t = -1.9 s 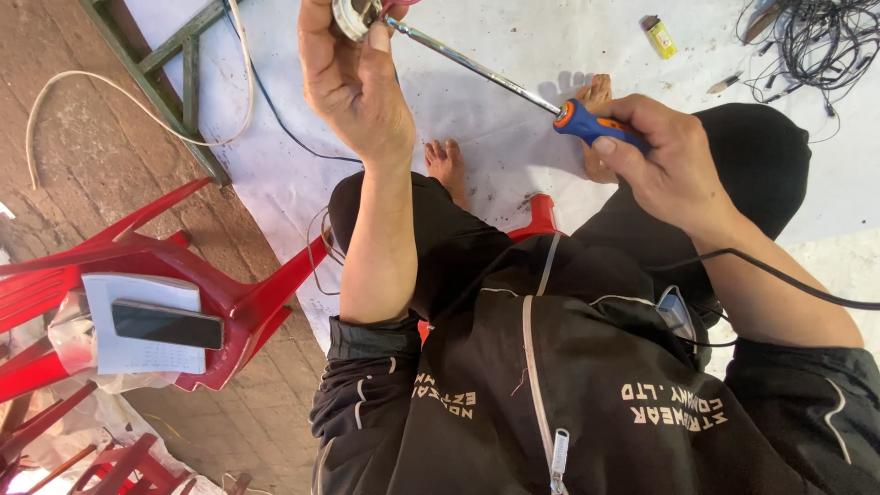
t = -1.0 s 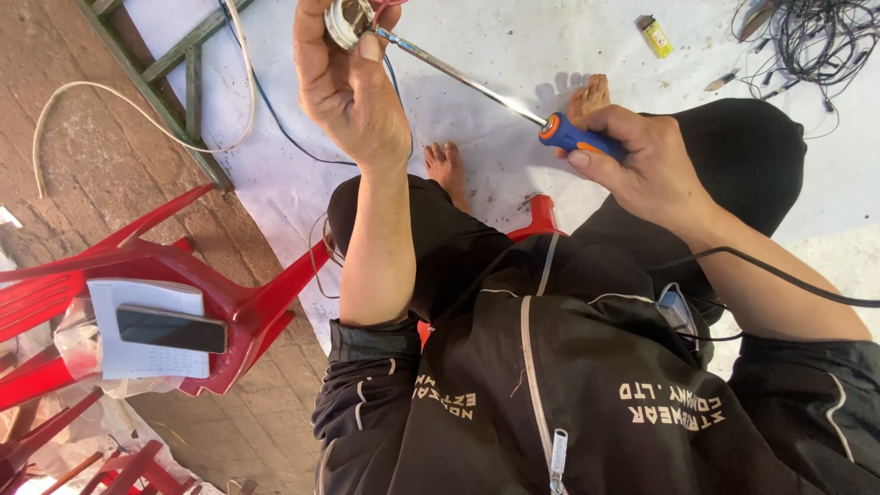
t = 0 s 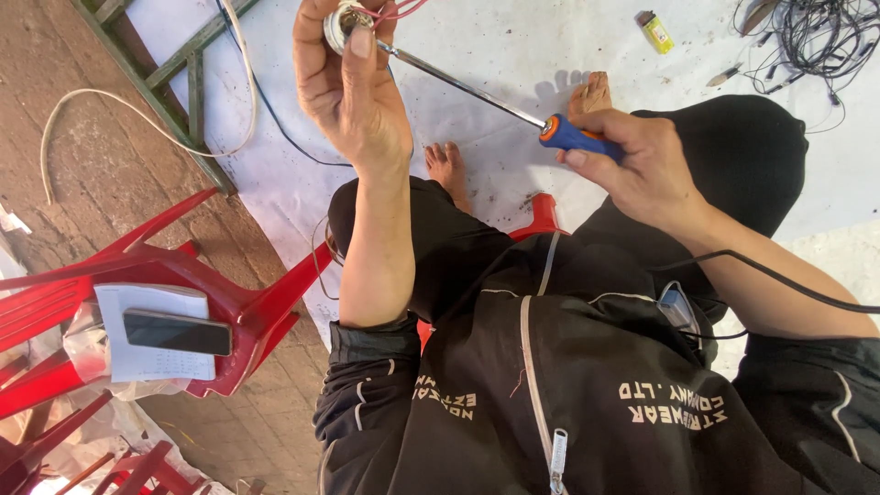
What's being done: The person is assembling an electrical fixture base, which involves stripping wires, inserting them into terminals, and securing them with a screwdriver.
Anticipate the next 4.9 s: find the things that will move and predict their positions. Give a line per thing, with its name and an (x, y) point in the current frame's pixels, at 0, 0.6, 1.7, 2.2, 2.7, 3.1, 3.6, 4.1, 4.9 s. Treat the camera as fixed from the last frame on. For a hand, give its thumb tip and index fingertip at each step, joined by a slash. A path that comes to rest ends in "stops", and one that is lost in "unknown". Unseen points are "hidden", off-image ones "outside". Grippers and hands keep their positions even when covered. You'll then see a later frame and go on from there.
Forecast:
blue and orange screwdriver: (547, 128) (540, 136) (541, 135) (544, 141) (552, 135) (553, 137) (556, 134) (558, 145) (562, 158)
round white lamp socket base: (349, 28) (353, 22) (356, 18) (367, 17) (383, 20) (388, 21) (388, 23) (398, 25) (395, 23)
red electrical wire: (400, 12) (371, 4) hidden (414, 5) (421, 9) (431, 11) (434, 14) (449, 15) (447, 13)
left hand: (365, 42)/outside (363, 37)/outside (348, 45)/outside (367, 50)/outside (393, 44)/outside (400, 47)/(371, 2) (402, 48)/(376, 7) (413, 48)/(390, 7) (403, 48)/outside
right hand: (567, 158)/(568, 132) (562, 164)/(552, 150) (568, 161)/(562, 152) (550, 178)/(547, 134) (550, 167)/(572, 122) (553, 165)/(559, 116) (558, 158)/(549, 124) (561, 168)/(549, 150) (578, 158)/(533, 135)

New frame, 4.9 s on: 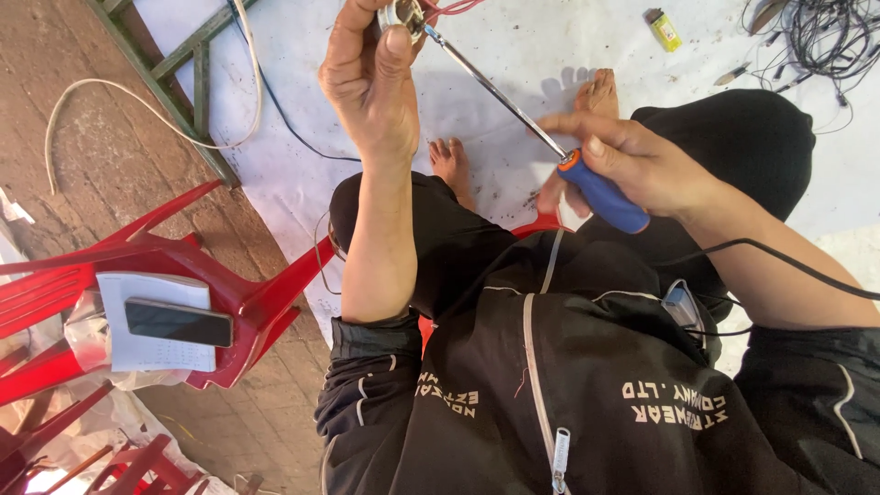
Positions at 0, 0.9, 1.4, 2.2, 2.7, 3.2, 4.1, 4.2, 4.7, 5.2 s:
blue and orange screwdriver: (567, 158) (573, 164) (591, 41) (603, 38) (600, 98) (581, 124) (601, 111) (599, 112) (613, 94) (687, 80)
round white lamp socket base: (401, 18) (420, 16) (476, 52) (514, 57) (509, 31) hidden hidden hidden (508, 72) (462, 43)
red electrical wire: (454, 8) (480, 9) (511, 61) (541, 32) (553, 47) (527, 64) (554, 76) (557, 72) (566, 33) outside
left hand: (409, 44)/outside (412, 39)/outside (455, 60)/(462, 6) (532, 90)/(516, 20) (514, 64)/outside (542, 74)/(535, 84) (553, 81)/(547, 91) (554, 79)/(550, 89) (555, 91)/(548, 61) (483, 56)/(458, 14)
right hand: (582, 158)/(537, 134) (574, 183)/(532, 154) (530, 74)/(531, 46) (537, 54)/(539, 27) (562, 16)/(563, 18) (534, 51)/(535, 53) (563, 36)/(567, 36) (568, 28)/(573, 31) outside/(594, 1) outside

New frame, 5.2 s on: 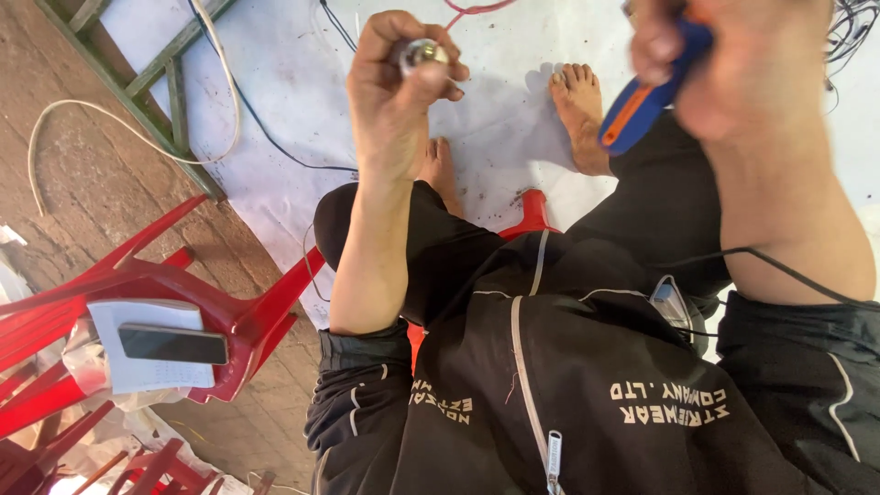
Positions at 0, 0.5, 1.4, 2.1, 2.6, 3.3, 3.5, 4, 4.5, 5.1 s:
blue and orange screwdriver: (663, 76) (611, 39) outside stops
round white lamp socket base: (425, 60) (398, 46) (453, 24) (481, 26) (481, 54) (495, 55) (497, 55) (501, 58) (508, 68) (511, 67)
red electrical wire: (462, 12) outside outside outside (518, 76) (518, 75) (524, 74) (529, 78) (533, 88) (541, 82)
left hand: (447, 73)/(418, 32) (434, 70)/(377, 16) (471, 47)/(446, 5) (504, 58)/(485, 2) (487, 81)/(493, 20) (507, 82)/(502, 28) (509, 83)/(507, 28) (514, 88)/(509, 30) (520, 100)/(518, 42) (517, 99)/(520, 43)
right hand: outside (640, 44)/(631, 35) (542, 24)/(544, 27) outside (538, 35)/(542, 23) (535, 50)/(531, 40) (533, 51)/(536, 28) (538, 59)/(534, 42) (537, 70)/(538, 54) (539, 71)/(545, 56)

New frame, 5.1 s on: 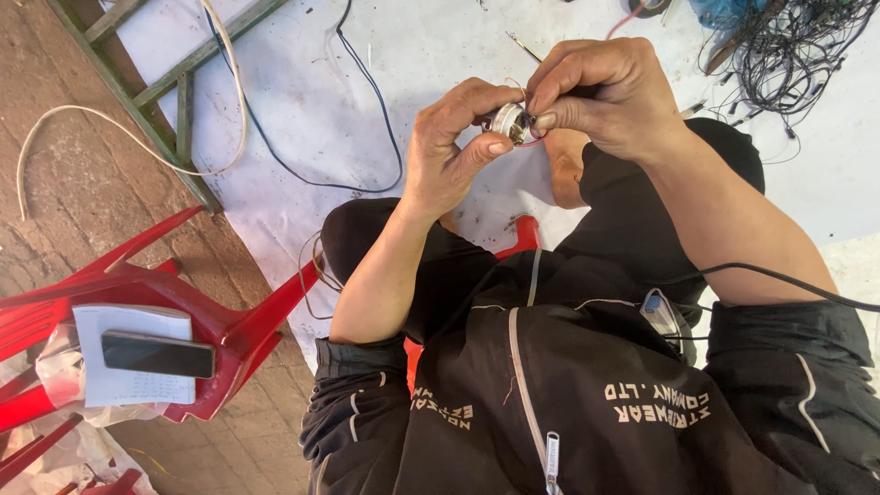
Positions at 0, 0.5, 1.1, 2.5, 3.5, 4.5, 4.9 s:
round white lamp socket base: (512, 122) (511, 120) (507, 117) (509, 119) (499, 107) (505, 87) (509, 85)
red electrical wire: (539, 138) (535, 134) (532, 133) (537, 135) (536, 123) (530, 100) (529, 99)
left hand: (517, 152)/(520, 101) (519, 149)/(519, 96) (524, 149)/(514, 93) (517, 148)/(510, 98) (481, 107)/(507, 80) (485, 85)/(499, 57) (483, 73)/(511, 50)
right hand: (535, 126)/(542, 113) (531, 122)/(537, 112) (527, 119)/(533, 108) (530, 124)/(533, 109) (528, 73)/(527, 67) (528, 81)/(538, 82) (528, 84)/(539, 86)

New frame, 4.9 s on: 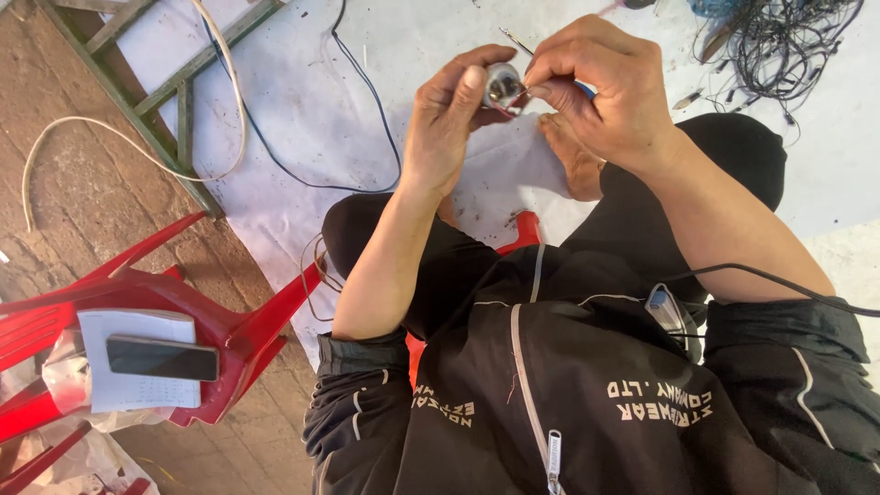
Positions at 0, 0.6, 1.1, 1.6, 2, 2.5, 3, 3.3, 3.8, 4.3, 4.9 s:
round white lamp socket base: (503, 87) (512, 80) (511, 83) (507, 85) (507, 91) (509, 95) (507, 95) (500, 87) (495, 86) (480, 72) (487, 71)
red electrical wire: (524, 100) (538, 103) (535, 95) (534, 102) (527, 98) (525, 104) (524, 98) (525, 106) (559, 34) (549, 40) (510, 100)
left hand: (477, 75)/(505, 53) (517, 102)/(513, 49) (524, 114)/(509, 50) (521, 109)/(510, 47) (520, 116)/(511, 49) (520, 119)/(516, 51) (519, 118)/(514, 54) (517, 111)/(504, 53) (506, 105)/(493, 50) (492, 95)/(478, 39) (505, 92)/(486, 38)
right hand: (522, 85)/(533, 87) (528, 77)/(535, 81) (532, 81)/(537, 75) (531, 83)/(543, 85) (530, 86)/(537, 91) (526, 90)/(531, 93) (522, 88)/(534, 84) (525, 85)/(526, 80) (520, 92)/(518, 91) (510, 107)/(506, 99) (504, 82)/(514, 73)

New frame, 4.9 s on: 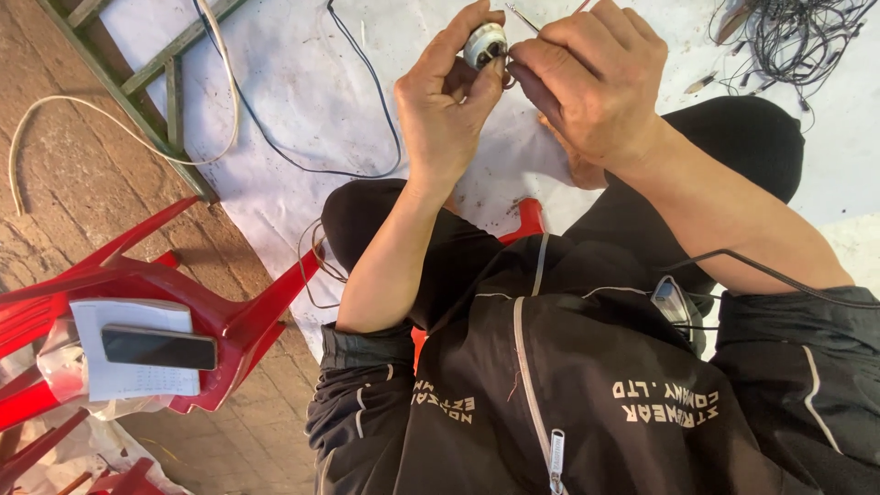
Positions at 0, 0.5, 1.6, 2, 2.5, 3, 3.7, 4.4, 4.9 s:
round white lamp socket base: (485, 47) (489, 47) (499, 54) (500, 55) (508, 67) (511, 58) (510, 60) (511, 65) (516, 49)
red electrical wire: (510, 80) (541, 29) (533, 36) (523, 87) (533, 71) (543, 56) (529, 81) (530, 91) (532, 54)
left hand: (505, 70)/(484, 10) (505, 74)/(490, 18) (512, 77)/(500, 20) (511, 78)/(500, 22) (519, 88)/(513, 31) (523, 81)/(513, 24) (524, 81)/(514, 26) (521, 84)/(514, 29) (526, 67)/(511, 20)
right hand: (503, 59)/(515, 49) (506, 74)/(515, 36) (524, 59)/(522, 62) (522, 56)/(525, 62) (526, 64)/(530, 63) (551, 23)/(558, 12) (527, 61)/(536, 54) (527, 56)/(533, 64) (546, 50)/(550, 48)

